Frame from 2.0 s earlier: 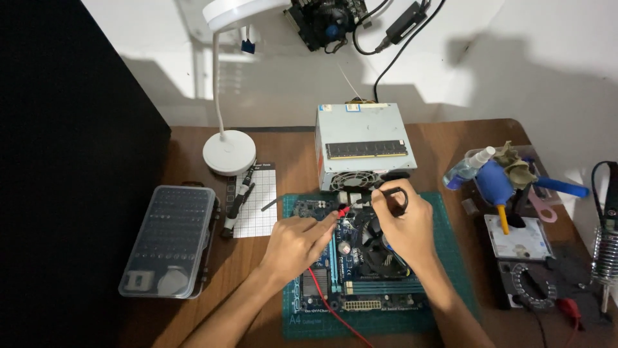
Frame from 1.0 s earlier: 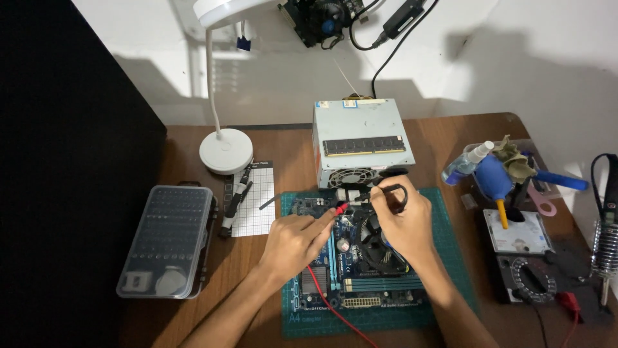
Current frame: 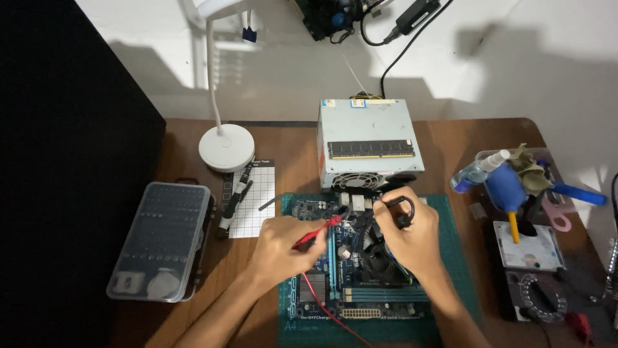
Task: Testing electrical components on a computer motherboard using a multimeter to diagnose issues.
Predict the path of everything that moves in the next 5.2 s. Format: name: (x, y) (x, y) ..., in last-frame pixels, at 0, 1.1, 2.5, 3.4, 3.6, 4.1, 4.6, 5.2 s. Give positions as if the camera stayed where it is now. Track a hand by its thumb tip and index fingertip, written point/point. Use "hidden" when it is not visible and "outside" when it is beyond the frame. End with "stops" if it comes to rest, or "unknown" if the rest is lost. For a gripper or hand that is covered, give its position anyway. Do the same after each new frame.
red multimeter probe: (314, 234) (297, 255) (296, 256) (296, 257) (296, 257) (294, 259) (295, 259) (308, 267)
black multimeter probe: (375, 209) (355, 218) (342, 231) (341, 233) (341, 233) (343, 234) (342, 237) (356, 223)
left hand: (321, 232)/(326, 231) (301, 253)/(304, 256) (309, 256)/(314, 254) (307, 255)/(310, 259) (306, 255)/(309, 260) (306, 259)/(305, 267) (309, 259)/(304, 267) (325, 271)/(327, 266)
right hand: (381, 202)/(381, 210) (353, 224)/(350, 224) (342, 232)/(342, 225) (339, 237)/(339, 232) (339, 237)/(340, 233) (340, 236)/(342, 233) (338, 239)/(341, 238) (349, 229)/(355, 234)

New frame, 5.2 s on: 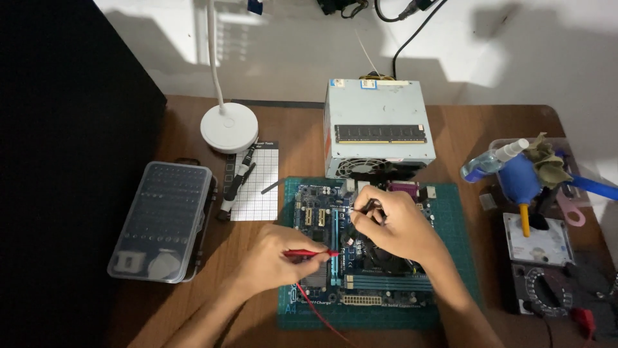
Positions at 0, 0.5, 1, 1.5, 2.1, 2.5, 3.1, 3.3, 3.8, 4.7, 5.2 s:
red multimeter probe: (310, 253) (312, 254) (299, 237) (300, 238) (303, 238) (306, 237) (317, 239) (320, 240) (322, 239) (304, 225) (305, 225)
black multimeter probe: (361, 211) (360, 209) (350, 204) (345, 203) (340, 211) (357, 194) (352, 198) (348, 199) (346, 203) (339, 209) (339, 209)
left hand: (327, 258)/(329, 254) (323, 249)/(326, 254) (306, 231)/(305, 238) (308, 232)/(307, 236) (311, 234)/(302, 252) (316, 233)/(313, 238) (324, 235)/(318, 252) (325, 232)/(325, 248) (325, 232)/(320, 257) (308, 223)/(306, 238) (308, 223)/(305, 234)
right hand: (354, 216)/(360, 222) (351, 214)/(358, 223) (348, 209)/(345, 207) (346, 211)/(341, 204) (341, 216)/(341, 208) (357, 197)/(358, 197) (352, 203)/(359, 205) (347, 204)/(358, 208) (346, 209)/(357, 213) (340, 217)/(337, 204) (340, 220)/(337, 206)

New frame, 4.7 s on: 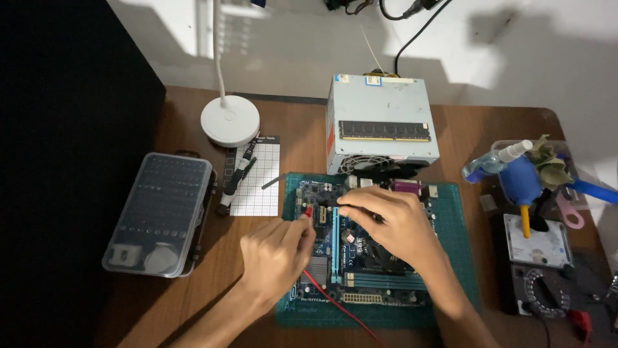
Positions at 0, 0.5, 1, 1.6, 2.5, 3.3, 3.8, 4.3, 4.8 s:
red multimeter probe: (305, 221) (306, 221) (320, 237) (332, 244) (345, 239) (337, 257) (335, 261) (335, 261) (337, 267)
black multimeter probe: (341, 205) (341, 206) (365, 192) (347, 216) (354, 199) (373, 211) (369, 214) (361, 223) (362, 222)
left hand: (309, 219)/(306, 234) (310, 219)/(306, 230) (329, 234)/(327, 235) (332, 245)/(349, 246) (335, 241)/(351, 229) (343, 255)/(344, 255) (342, 258)/(340, 260) (340, 256)/(329, 268) (337, 263)/(341, 269)
right hand: (342, 214)/(339, 201) (342, 216)/(339, 202) (368, 186)/(370, 193) (343, 222)/(337, 217) (352, 204)/(348, 194) (380, 186)/(379, 202) (354, 211)/(364, 219) (350, 222)/(358, 228) (357, 217)/(362, 232)

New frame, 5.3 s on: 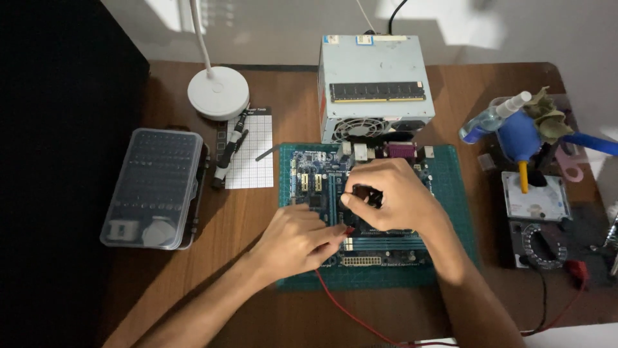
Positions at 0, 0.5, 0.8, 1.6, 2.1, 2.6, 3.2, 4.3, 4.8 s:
red multimeter probe: (336, 237) (336, 235) (337, 236) (337, 235) (338, 234) (339, 233) (338, 235) (307, 197) (306, 197)
black multimeter probe: (356, 195) (356, 191) (356, 193) (356, 194) (355, 202) (359, 198) (360, 194) (357, 169) (353, 164)
left hand: (338, 230)/(347, 235) (339, 231)/(347, 234) (339, 231)/(347, 234) (342, 234)/(345, 234) (345, 231)/(341, 233) (346, 233)/(341, 229) (342, 236)/(346, 233) (310, 195)/(315, 195) (311, 195)/(314, 193)
right hand: (348, 192)/(358, 208) (347, 186)/(357, 200) (346, 190)/(360, 205) (346, 188)/(360, 205) (361, 199)/(357, 204) (360, 200)/(359, 205) (361, 201)/(359, 205) (361, 167)/(358, 171) (352, 167)/(352, 165)

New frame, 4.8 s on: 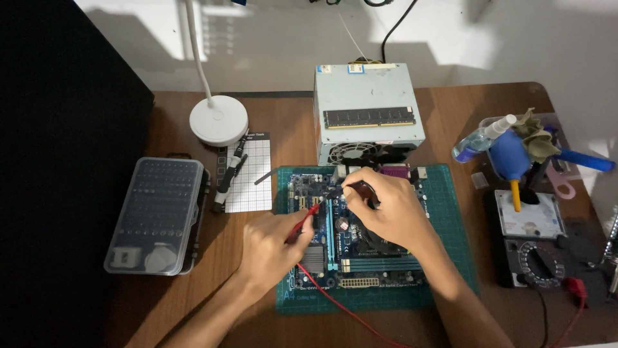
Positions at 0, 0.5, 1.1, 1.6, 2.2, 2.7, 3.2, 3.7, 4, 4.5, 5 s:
red multimeter probe: (303, 220) (302, 221) (298, 223) (298, 221) (299, 219) (300, 222) (301, 222) (295, 219) (296, 220) (309, 231) (309, 232)
right hand: (346, 191)/(346, 189) (347, 192)/(346, 191) (345, 191)/(343, 186) (342, 195)/(341, 192) (341, 194)/(338, 188) (341, 197)/(336, 188) (343, 195)/(341, 192) (338, 198)/(329, 185) (343, 193)/(340, 189) (347, 188)/(354, 198) (348, 187)/(350, 187)

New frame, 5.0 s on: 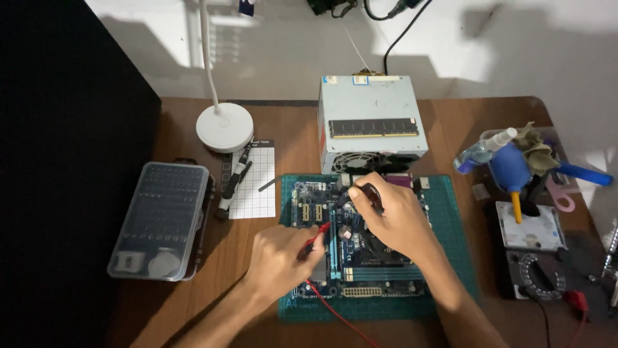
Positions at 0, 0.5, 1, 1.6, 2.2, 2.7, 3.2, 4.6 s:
red multimeter probe: (313, 240) (318, 238) (317, 237) (319, 236) (319, 236) (318, 238) (321, 236) (339, 206)
black multimeter probe: (353, 192) (357, 195) (362, 192) (369, 187) (367, 185) (359, 189) (357, 185) (390, 176)
left hand: (319, 235)/(317, 236) (324, 234)/(321, 235) (323, 234)/(322, 233) (324, 235)/(322, 233) (323, 236)/(323, 233) (323, 238)/(322, 235) (325, 236)/(323, 233) (344, 205)/(347, 200)
right hand: (353, 196)/(355, 195) (352, 196)/(359, 205) (361, 190)/(364, 194) (365, 187)/(367, 195) (365, 178)/(367, 191) (368, 180)/(366, 188) (361, 184)/(360, 187) (405, 167)/(396, 175)

